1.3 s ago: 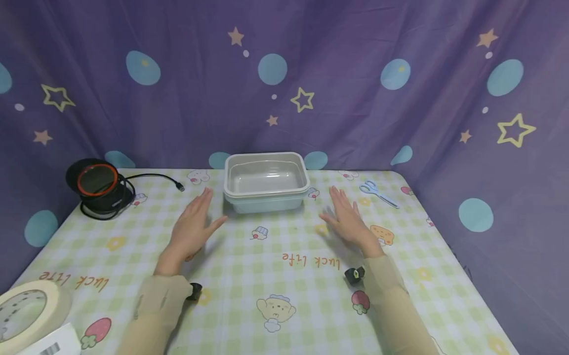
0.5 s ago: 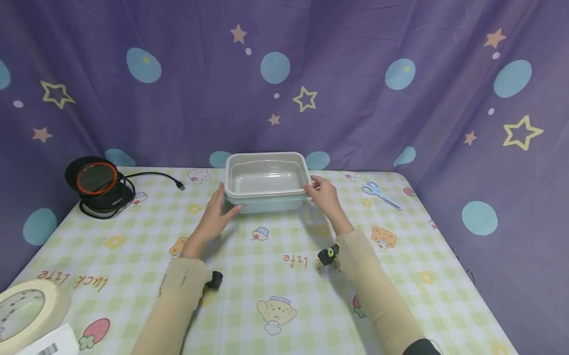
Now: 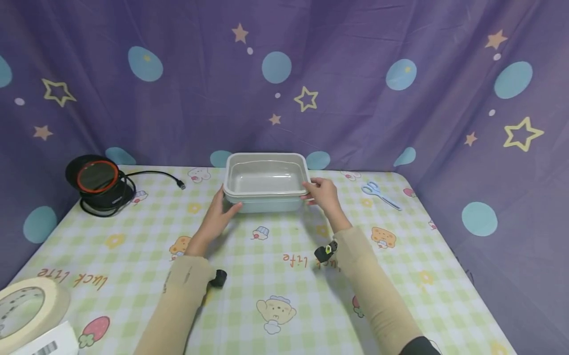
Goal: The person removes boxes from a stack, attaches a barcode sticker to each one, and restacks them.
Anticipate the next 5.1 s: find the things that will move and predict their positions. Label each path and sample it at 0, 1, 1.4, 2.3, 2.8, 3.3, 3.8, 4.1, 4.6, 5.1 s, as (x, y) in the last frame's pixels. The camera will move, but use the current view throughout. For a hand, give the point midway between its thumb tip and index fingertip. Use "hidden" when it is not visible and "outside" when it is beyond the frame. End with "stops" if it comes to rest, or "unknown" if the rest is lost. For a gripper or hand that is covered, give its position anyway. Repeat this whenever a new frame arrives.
beige plastic box: (267, 177) (266, 176) (266, 169) (303, 171) (329, 189) (350, 198) (353, 212) (342, 218) stops
light blue plastic box: (268, 204) (268, 204) (268, 204) (268, 204) (268, 204) (265, 186) (253, 189) (241, 195) (231, 199) (229, 203)
right hand: (299, 180) (298, 180) (300, 175) (343, 181) (370, 201) (386, 208) (394, 221) (381, 224) (376, 225) (375, 227)

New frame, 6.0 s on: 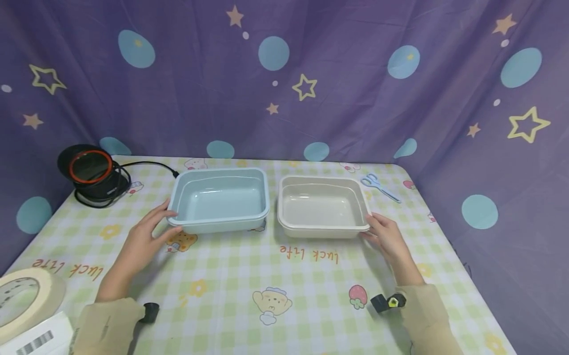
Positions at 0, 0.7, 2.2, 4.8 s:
left hand: (173, 221) (170, 230) (81, 252) unknown

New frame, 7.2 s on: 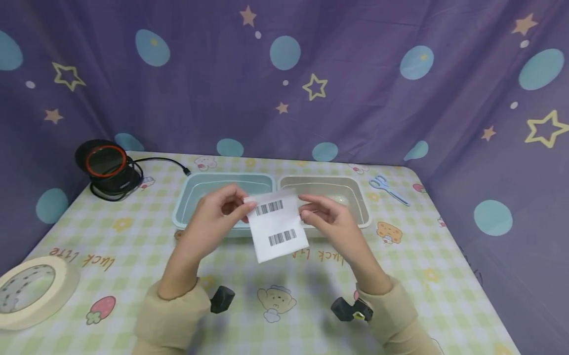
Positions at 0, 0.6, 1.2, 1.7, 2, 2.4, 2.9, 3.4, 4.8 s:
white sticker backing sheet: (276, 225) (295, 216) (296, 216) (294, 219) (289, 222) (291, 223) (294, 223) (295, 225) (293, 227)
white barcode sticker: (269, 207) (291, 198) (293, 197) (296, 200) (300, 200) (302, 199) (302, 198) (304, 200) (303, 203)
left hand: (245, 207) (263, 219) (266, 221) (269, 222) (275, 224) (279, 224) (281, 226) stops
right hand: (295, 206) (298, 208) (300, 204) (300, 208) (284, 217) (280, 220) (282, 219) (284, 218) (288, 221)

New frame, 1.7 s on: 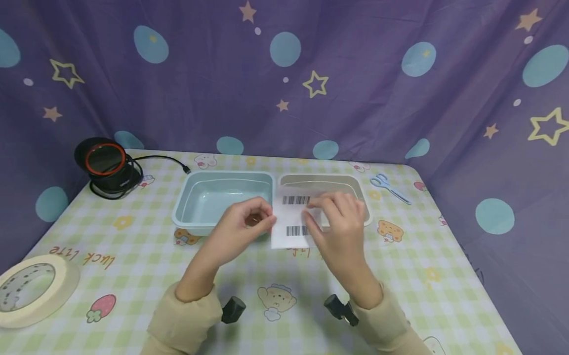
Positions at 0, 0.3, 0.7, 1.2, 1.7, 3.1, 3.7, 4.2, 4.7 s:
left hand: (269, 221) (275, 223) (279, 223) (282, 225) (283, 224) (284, 224) (284, 226) (278, 221) (271, 217)
right hand: (300, 207) (284, 216) (281, 219) (282, 218) (284, 217) (288, 220) (292, 219) (301, 216) (307, 212)

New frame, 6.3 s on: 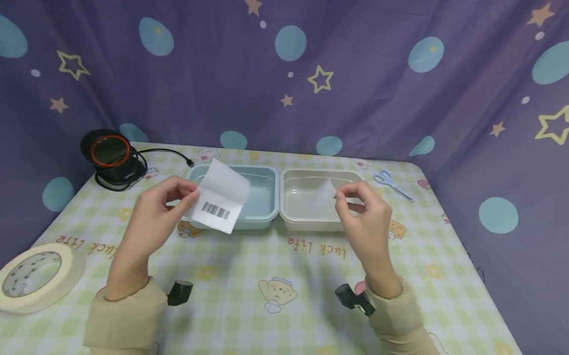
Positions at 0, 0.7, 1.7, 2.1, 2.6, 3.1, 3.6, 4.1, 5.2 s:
white sticker backing sheet: (219, 197) (162, 241) (167, 263) stops
white barcode sticker: (324, 194) (324, 195) (320, 199) (314, 201) (306, 207) (305, 206) (302, 203) (299, 197) (300, 190)
left hand: (193, 192) (135, 234) (138, 249) (181, 219) (274, 210) (296, 212) (288, 208) (288, 202) (277, 189)
right hand: (334, 194) (334, 193) (329, 195) (322, 198) (312, 201) (304, 205) (296, 207) (295, 204) (306, 194)

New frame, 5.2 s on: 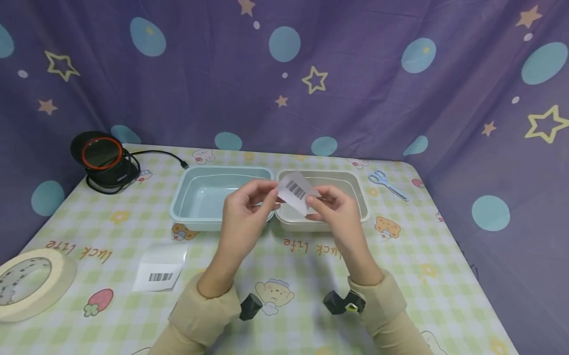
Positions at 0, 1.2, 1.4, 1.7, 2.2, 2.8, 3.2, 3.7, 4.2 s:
white barcode sticker: (296, 191) (314, 204) (320, 213) (323, 230) (319, 241) (319, 236) stops
left hand: (272, 190) (288, 207) (295, 215) (299, 232) (298, 242) (299, 240) stops
right hand: (302, 195) (326, 197) (331, 206) (332, 223) (328, 235) stops

